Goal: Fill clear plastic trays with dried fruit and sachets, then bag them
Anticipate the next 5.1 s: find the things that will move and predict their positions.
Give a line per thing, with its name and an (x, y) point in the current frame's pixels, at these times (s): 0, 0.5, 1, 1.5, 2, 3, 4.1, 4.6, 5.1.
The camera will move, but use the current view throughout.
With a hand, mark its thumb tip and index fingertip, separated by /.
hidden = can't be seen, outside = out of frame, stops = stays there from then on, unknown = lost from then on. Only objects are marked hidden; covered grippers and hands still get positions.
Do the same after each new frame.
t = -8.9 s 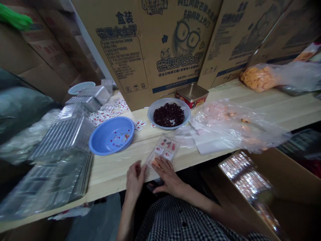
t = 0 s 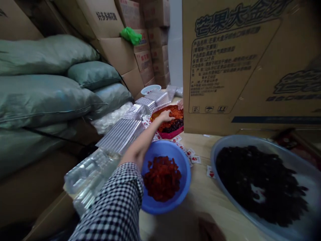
blue plastic bowl: (161, 176) (161, 176) (161, 176) (161, 176) (161, 166) (158, 164) stops
clear plastic compartment tray: hidden hidden hidden hidden hidden (73, 179) (84, 172) stops
left hand: (175, 119)/(171, 114) (179, 116)/(175, 113) (166, 112)/(165, 112) (158, 166)/(158, 165) (157, 200)/(156, 197) (94, 181)/(98, 175) (91, 177)/(86, 180) (91, 177)/(91, 177) (88, 175)/(90, 176)

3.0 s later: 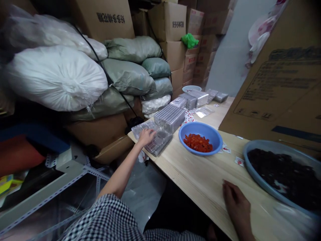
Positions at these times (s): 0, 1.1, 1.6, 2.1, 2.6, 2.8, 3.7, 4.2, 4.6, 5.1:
clear plastic compartment tray: (143, 129) (148, 127) (146, 127) (146, 127) (148, 125) (154, 124) (232, 193) stops
small red dried fruit piece: hidden hidden hidden hidden hidden hidden hidden (195, 134) (206, 145) (223, 165)
dark dried fruit piece: hidden hidden hidden hidden hidden hidden hidden hidden (286, 182) (246, 195)
left hand: (155, 134)/(154, 133) (149, 132)/(146, 134) (147, 133)/(147, 134) (146, 132)/(146, 133) (140, 122)/(142, 120) (147, 117)/(149, 118) (203, 139)/(203, 137) (196, 137)/(197, 136) (248, 192)/(245, 192) (206, 138)/(206, 136)
right hand: (225, 188)/(225, 184) (226, 187)/(225, 183) (225, 187)/(226, 184) (225, 187)/(225, 184) (225, 187)/(225, 184) (229, 189)/(228, 184) (269, 202)/(263, 190) (273, 182)/(268, 176) (288, 184)/(283, 182) (248, 197)/(244, 198)

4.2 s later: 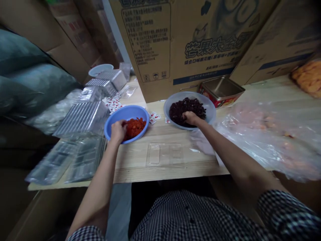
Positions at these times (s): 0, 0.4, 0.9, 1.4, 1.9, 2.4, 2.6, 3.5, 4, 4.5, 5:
small red dried fruit piece: (124, 125) (137, 130) (155, 137) (177, 146) stops
dark dried fruit piece: hidden (190, 119) (176, 147) (173, 146) stops
dark dried fruit piece: hidden hidden hidden hidden (191, 114) (174, 152) stops
small red dried fruit piece: hidden hidden hidden hidden hidden hidden (127, 130) (179, 153) (177, 151) stops
long red dried fruit strip: hidden hidden hidden hidden hidden hidden hidden hidden hidden (135, 130) (181, 156)
left hand: (126, 127)/(127, 125) (175, 145)/(174, 146) (130, 125)/(130, 122) (130, 128)/(131, 128) (126, 134)/(126, 133) (129, 135)/(128, 135) (130, 134)/(128, 134) (182, 155)/(183, 155) (132, 133)/(132, 130) (141, 132)/(140, 132) (178, 157)/(179, 160)
right hand: (187, 123)/(184, 121) (191, 120)/(189, 119) (177, 147)/(175, 149) (197, 118)/(195, 117) (193, 119)/(190, 117) (182, 150)/(180, 153) (181, 154)/(179, 157) (185, 156)/(181, 155) (187, 159)/(184, 157) (188, 164)/(185, 162) (185, 162)/(180, 158)

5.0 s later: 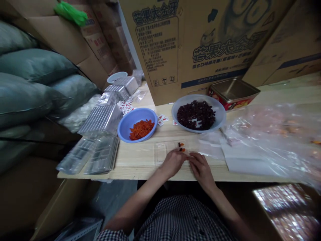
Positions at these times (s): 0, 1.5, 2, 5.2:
red and white sachet: hidden (181, 143) (172, 160) (171, 157)
left hand: (185, 158)/(185, 161) (172, 146)/(173, 141) (170, 156)/(171, 157) unknown
right hand: (192, 163)/(187, 159) (180, 143)/(180, 141) (179, 167)/(175, 166) (285, 124)/(289, 123)

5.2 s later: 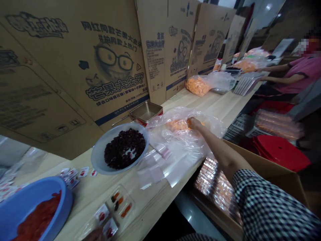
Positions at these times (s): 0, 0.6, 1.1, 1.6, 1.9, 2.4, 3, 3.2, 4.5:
orange mango pieces: hidden (191, 124) (210, 125) outside outside outside outside outside hidden
right hand: (185, 124)/(186, 122) (190, 128)/(191, 125) (209, 121)/(211, 119) (145, 187)/(142, 177) outside/(105, 227) outside/(95, 225) outside/(88, 232) outside/(76, 232) (99, 219)/(98, 210)

